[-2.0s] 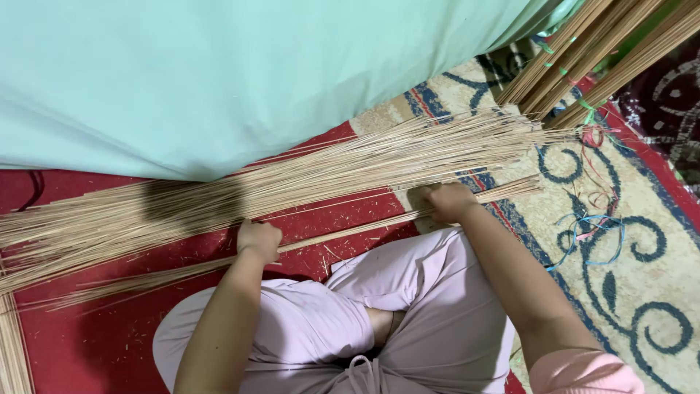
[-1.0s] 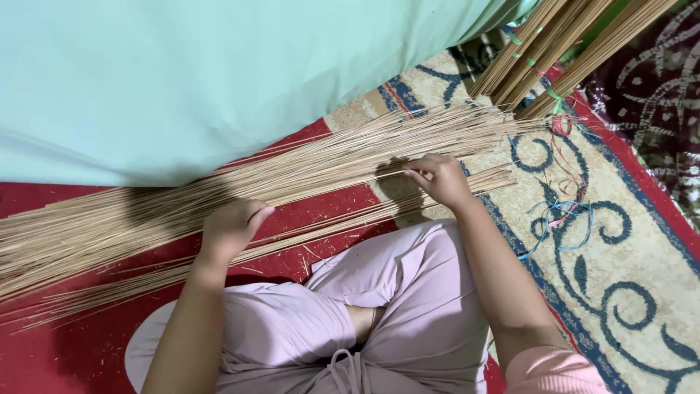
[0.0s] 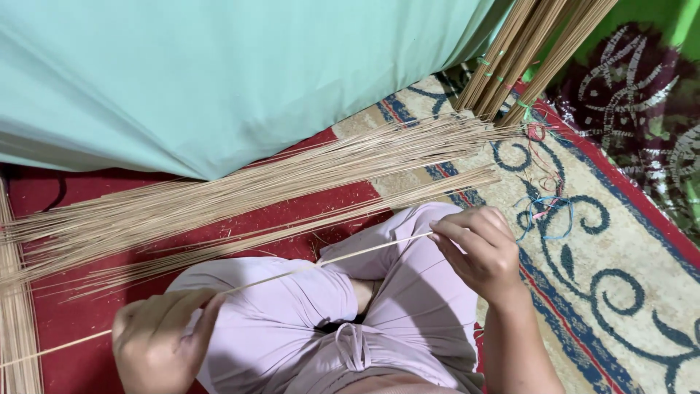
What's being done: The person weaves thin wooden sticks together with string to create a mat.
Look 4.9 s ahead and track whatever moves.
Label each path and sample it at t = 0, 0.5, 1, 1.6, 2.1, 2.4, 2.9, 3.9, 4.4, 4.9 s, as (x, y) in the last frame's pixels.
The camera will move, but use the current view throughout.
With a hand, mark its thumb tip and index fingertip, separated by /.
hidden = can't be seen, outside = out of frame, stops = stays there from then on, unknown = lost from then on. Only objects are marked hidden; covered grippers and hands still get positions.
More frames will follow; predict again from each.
thin wooden stick: (224, 293) (173, 343) (146, 352) (136, 351) (134, 343) (125, 338) (123, 330) (122, 326) (123, 335) (126, 334)
left hand: (222, 290)/(216, 291) (337, 306)/(322, 311) (336, 297)/(321, 295) (319, 292)/(319, 292) (317, 290)/(310, 304) (324, 288)/(301, 298) (315, 287)/(313, 291) (317, 287)/(319, 287) (318, 284)/(315, 279) (337, 280)/(319, 278)
right hand: (434, 233)/(433, 226) (403, 298)/(399, 288) (396, 289)/(398, 280) (392, 277)/(386, 269) (395, 269)/(386, 270) (383, 271)/(378, 271) (381, 267)/(379, 266) stops

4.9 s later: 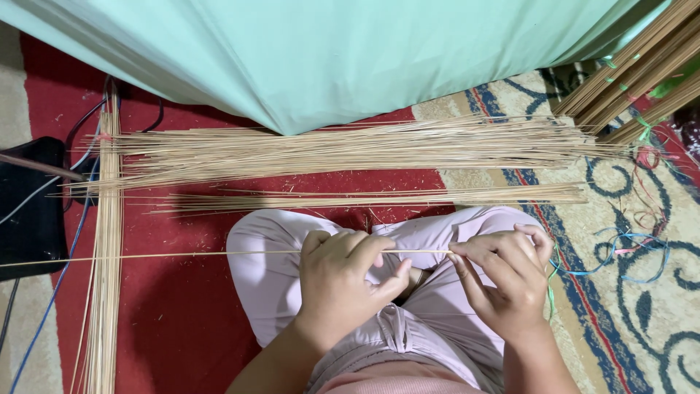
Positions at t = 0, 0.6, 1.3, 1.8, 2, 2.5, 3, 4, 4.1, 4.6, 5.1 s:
thin wooden stick: (213, 253) (209, 245) (211, 249) (211, 249) (212, 242) (211, 237) (209, 242) (212, 244) (212, 242) (215, 251) (215, 245)
left hand: (406, 257)/(390, 251) (406, 261)/(393, 271) (378, 244)/(390, 241) (411, 263)/(405, 241) (410, 255)/(396, 267) (398, 261)/(398, 261) (390, 263)/(405, 252) (400, 257)/(388, 263) (394, 256)/(388, 262) (383, 251)/(362, 261) (391, 254)/(361, 266)
right hand: (455, 251)/(452, 251) (439, 259)/(438, 259) (449, 254)/(447, 253) (443, 254)/(443, 252) (442, 257)/(441, 257) (442, 257)/(439, 257) (443, 256)/(441, 256) (455, 255)/(452, 257) (457, 253)/(452, 255) (470, 250)/(467, 252) (469, 252)/(467, 255)

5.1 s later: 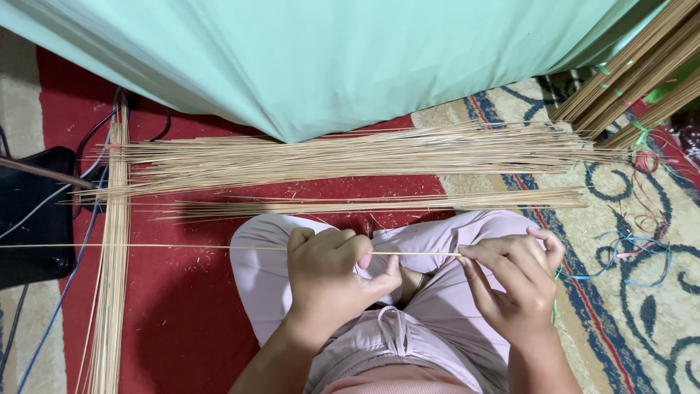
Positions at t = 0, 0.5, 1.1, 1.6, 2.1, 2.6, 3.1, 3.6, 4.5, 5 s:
thin wooden stick: (219, 246) (217, 246) (228, 245) (283, 250) (292, 255) (327, 249) (366, 242) (372, 252) (452, 260) (435, 218)
left hand: (390, 255)/(359, 267) (373, 252)/(364, 264) (353, 245)/(354, 254) (365, 247)/(369, 252) (398, 257)/(386, 254) (351, 251)/(336, 260) (336, 247)/(322, 251) (368, 252)/(351, 252) (400, 257)/(383, 261) (286, 225)/(283, 224)
right hand: (465, 253)/(463, 256) (467, 251)/(465, 254) (484, 244)/(485, 247) (452, 252)/(448, 254) (456, 252)/(451, 254) (511, 251)/(502, 235) (495, 245)/(491, 238) (473, 251)/(472, 247) (409, 263)/(402, 254) (477, 225)/(474, 220)

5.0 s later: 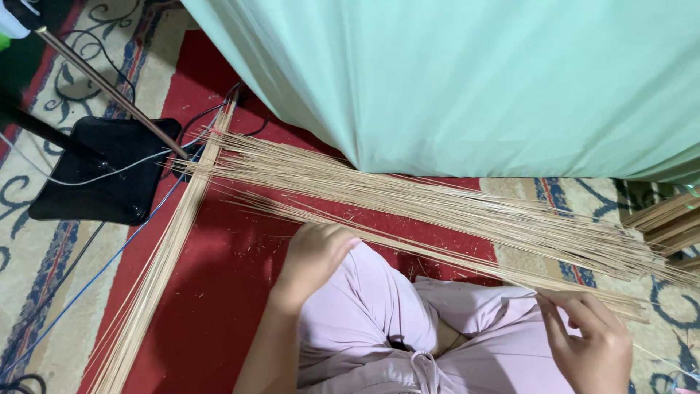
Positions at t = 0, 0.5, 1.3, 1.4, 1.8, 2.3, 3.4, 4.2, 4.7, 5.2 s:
thin wooden stick: (503, 279) (500, 281) (429, 245) (420, 246) hidden hidden hidden hidden hidden hidden
thin wooden stick: hidden hidden hidden hidden hidden hidden (427, 213) (377, 229) (378, 225) (330, 226)
left hand: (358, 242)/(354, 240) (308, 218)/(302, 212) (355, 225)/(353, 226) (352, 234)/(350, 232) (361, 250)/(360, 233) (390, 211)/(383, 206) (388, 202)/(386, 201) (423, 243)/(424, 244) (359, 227)/(358, 225) (381, 245)/(381, 242)
right hand: (543, 299)/(542, 294) (536, 304)/(530, 292) (505, 264)/(501, 259) (500, 266)/(497, 262) (480, 289)/(482, 261) (484, 252)/(490, 246) (488, 231)/(488, 229) (453, 247)/(457, 239) (541, 280)/(542, 270) (543, 292)/(540, 280)

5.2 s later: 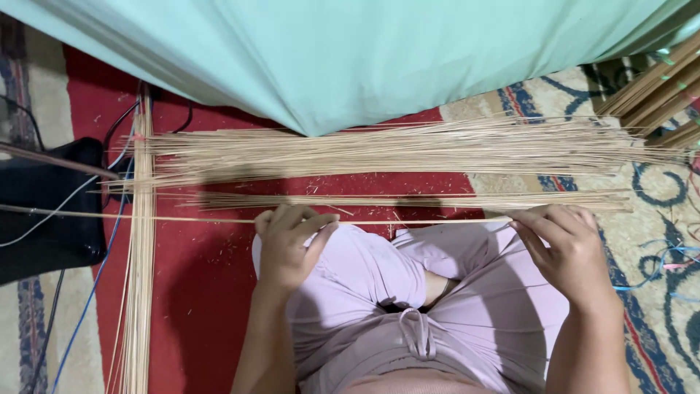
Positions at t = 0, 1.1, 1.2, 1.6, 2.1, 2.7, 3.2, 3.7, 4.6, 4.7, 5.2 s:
thin wooden stick: (273, 221) (295, 218) (289, 218) (298, 223) (335, 229) (339, 230) (339, 231) (340, 232) (340, 233) (341, 234) (343, 223)
left hand: (336, 224)/(335, 221) (367, 221)/(364, 220) (362, 220)/(358, 218) (372, 229)/(373, 225) (388, 234)/(392, 231) (387, 233)/(390, 232) (387, 233)/(390, 233) (384, 232)/(387, 230) (381, 233)/(387, 229) (382, 234)/(388, 231) (335, 225)/(336, 219)
right hand: (517, 224)/(512, 212) (491, 230)/(487, 220) (504, 225)/(500, 216) (465, 232)/(462, 229) (451, 236)/(451, 236) (453, 236)/(452, 238) (455, 235)/(457, 241) (457, 236)/(462, 236) (453, 237)/(456, 239) (458, 233)/(459, 241) (522, 234)/(520, 225)

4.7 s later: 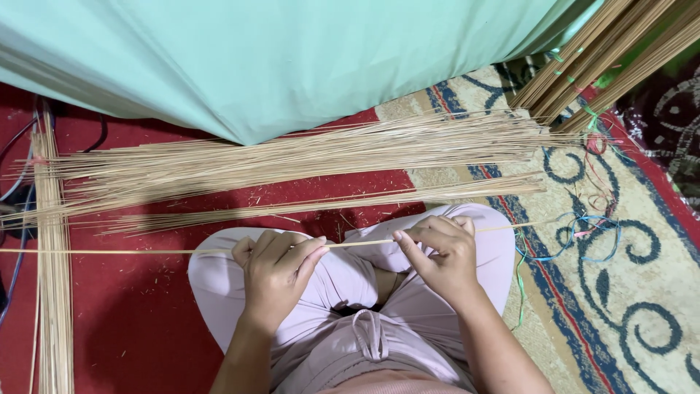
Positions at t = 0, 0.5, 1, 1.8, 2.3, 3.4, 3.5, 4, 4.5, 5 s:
thin wooden stick: (279, 248) (281, 237) (269, 242) (276, 248) (288, 249) (325, 236) (337, 240) (384, 208) (424, 243) (463, 221)
left hand: (322, 244)/(327, 240) (274, 239)/(274, 233) (289, 242)/(289, 239) (277, 247)/(275, 254) (323, 245)/(303, 254) (308, 239)/(311, 236) (318, 244)/(321, 241) (262, 238)/(266, 244) (303, 254)/(299, 252) (191, 249)/(188, 246)
right hand: (396, 234)/(398, 241) (453, 227)/(451, 218) (450, 232)/(444, 219) (444, 235)/(444, 228) (413, 242)/(411, 233) (440, 225)/(434, 222) (427, 234)/(421, 229) (500, 213)/(501, 208) (443, 248)/(432, 236) (491, 234)/(485, 226)

